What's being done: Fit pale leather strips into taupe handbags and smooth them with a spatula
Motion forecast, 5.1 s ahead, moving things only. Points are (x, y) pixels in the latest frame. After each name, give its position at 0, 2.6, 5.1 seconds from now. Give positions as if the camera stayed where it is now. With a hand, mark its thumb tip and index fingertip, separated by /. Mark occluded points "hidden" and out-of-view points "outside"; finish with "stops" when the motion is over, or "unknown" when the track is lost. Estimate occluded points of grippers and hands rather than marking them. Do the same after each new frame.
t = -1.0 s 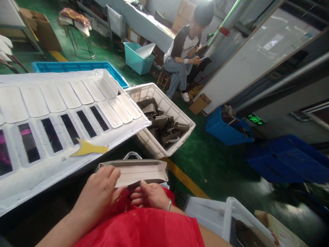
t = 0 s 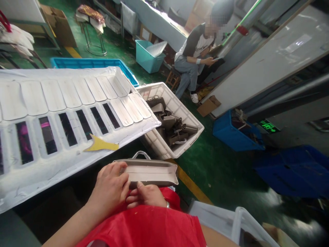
taupe handbag with pale strip: (143, 174) (152, 184) (150, 171)
yellow plastic spatula: (100, 145) (150, 169) (185, 163)
left hand: (128, 179)/(127, 182) (157, 192)/(172, 188) (189, 150)/(188, 163)
right hand: (137, 180)/(133, 194) (175, 164)/(164, 169) (186, 147)/(181, 153)

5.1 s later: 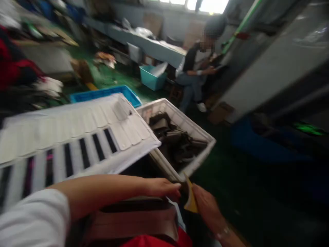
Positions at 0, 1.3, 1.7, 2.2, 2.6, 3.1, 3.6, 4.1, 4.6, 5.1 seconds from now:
taupe handbag with pale strip: (131, 221) (132, 222) (132, 222) (132, 226) (134, 229) (138, 236) (135, 239) (137, 235) (127, 237) (130, 241)
yellow plastic spatula: (191, 197) (183, 208) (186, 209) (186, 215) (189, 219) (192, 227) (196, 237) (200, 237) outside outside
left hand: (184, 188)/(187, 206) (169, 200)/(162, 215) (171, 202)/(168, 219) (173, 207)/(172, 222) (177, 212)/(174, 224) (182, 221)/(181, 227) (183, 230)/(178, 223) (172, 246)/(170, 210) outside/(176, 210) (171, 239)/(177, 211)
right hand: (183, 181)/(179, 188) (168, 192)/(175, 199) (168, 195)/(175, 202) (169, 200)/(176, 206) (171, 202)/(178, 208) (174, 212)/(180, 217) (178, 219)/(185, 226) (192, 212)/(196, 225) outside outside

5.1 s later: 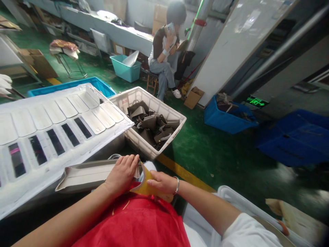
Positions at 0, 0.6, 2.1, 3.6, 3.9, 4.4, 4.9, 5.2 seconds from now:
taupe handbag with pale strip: (99, 177) (95, 177) (91, 173) (95, 175) (95, 174) (96, 179) (95, 169) (95, 179)
yellow plastic spatula: (149, 187) (144, 183) (137, 175) (153, 142) (148, 141) (140, 140) (130, 138) (117, 157)
left hand: (134, 173)/(138, 156) (131, 171)/(140, 156) (132, 183)/(135, 156) (134, 178)/(135, 158) (135, 177)/(134, 158) (133, 183)/(131, 164) (131, 182)/(131, 158) (38, 179)/(54, 168)
right hand: (146, 183)/(147, 183) (138, 178)/(140, 185) (133, 170)/(134, 177) (145, 138)/(144, 141) unknown

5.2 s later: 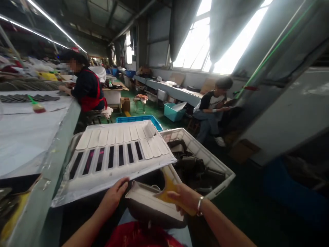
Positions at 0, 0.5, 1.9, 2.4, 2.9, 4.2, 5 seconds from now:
taupe handbag with pale strip: (154, 204) (154, 201) hidden hidden hidden (153, 193) (151, 194)
yellow plastic spatula: (174, 193) (153, 180) (138, 174) (136, 176) (138, 176) (144, 184) (146, 186)
left hand: (127, 184)/(130, 179) (122, 171)/(133, 172) unknown
right hand: (165, 192)/(170, 199) (147, 172)/(154, 175) (126, 175)/(131, 175) (125, 176)/(129, 176) (126, 176)/(132, 177) (133, 174)/(141, 180) (138, 174)/(145, 181)

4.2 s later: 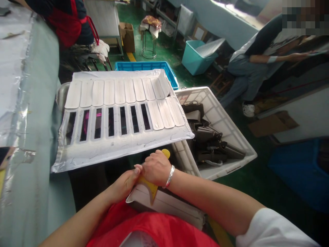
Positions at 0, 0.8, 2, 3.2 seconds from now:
taupe handbag with pale strip: (166, 204) (163, 202) (164, 211) (163, 217)
yellow plastic spatula: (152, 182) (155, 182) (161, 189) hidden
left hand: (140, 168)/(145, 179) (140, 178)/(148, 169) (137, 179)/(146, 175) (113, 183)/(138, 179)
right hand: (136, 166)/(148, 172) (144, 165)/(154, 171) (150, 173)/(162, 179) unknown

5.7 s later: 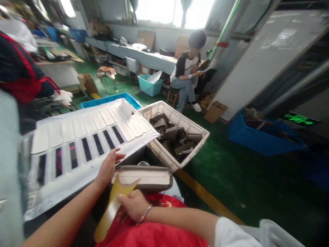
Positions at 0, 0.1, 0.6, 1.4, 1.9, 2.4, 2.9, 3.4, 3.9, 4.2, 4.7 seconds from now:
taupe handbag with pale strip: (142, 178) (141, 180) (139, 180) (143, 176) (144, 174) (146, 169) (147, 171) (143, 164) (148, 169) stops
yellow plastic spatula: (115, 204) (123, 200) (180, 160) (181, 178) (184, 178) (186, 177) (195, 180) (193, 173) (195, 179) (195, 175) (197, 185)
left hand: (113, 152)/(119, 151) (99, 158)/(111, 157) (108, 169)/(117, 166) (173, 164)/(173, 167) (170, 171)/(171, 168) (174, 161)/(172, 172) (175, 166)/(173, 176) (173, 166)/(171, 173) (172, 169)/(172, 171) (171, 167)/(171, 169) (172, 168)/(173, 172)
right hand: (114, 195)/(113, 207) (124, 192)/(124, 204) (180, 154)/(177, 153) (182, 184)/(187, 183) (173, 169)/(177, 172) (173, 168)/(177, 172) (174, 171)/(177, 178) (172, 170)/(176, 175) (173, 174)/(176, 178) (174, 172)/(176, 176) (174, 173)/(176, 180)

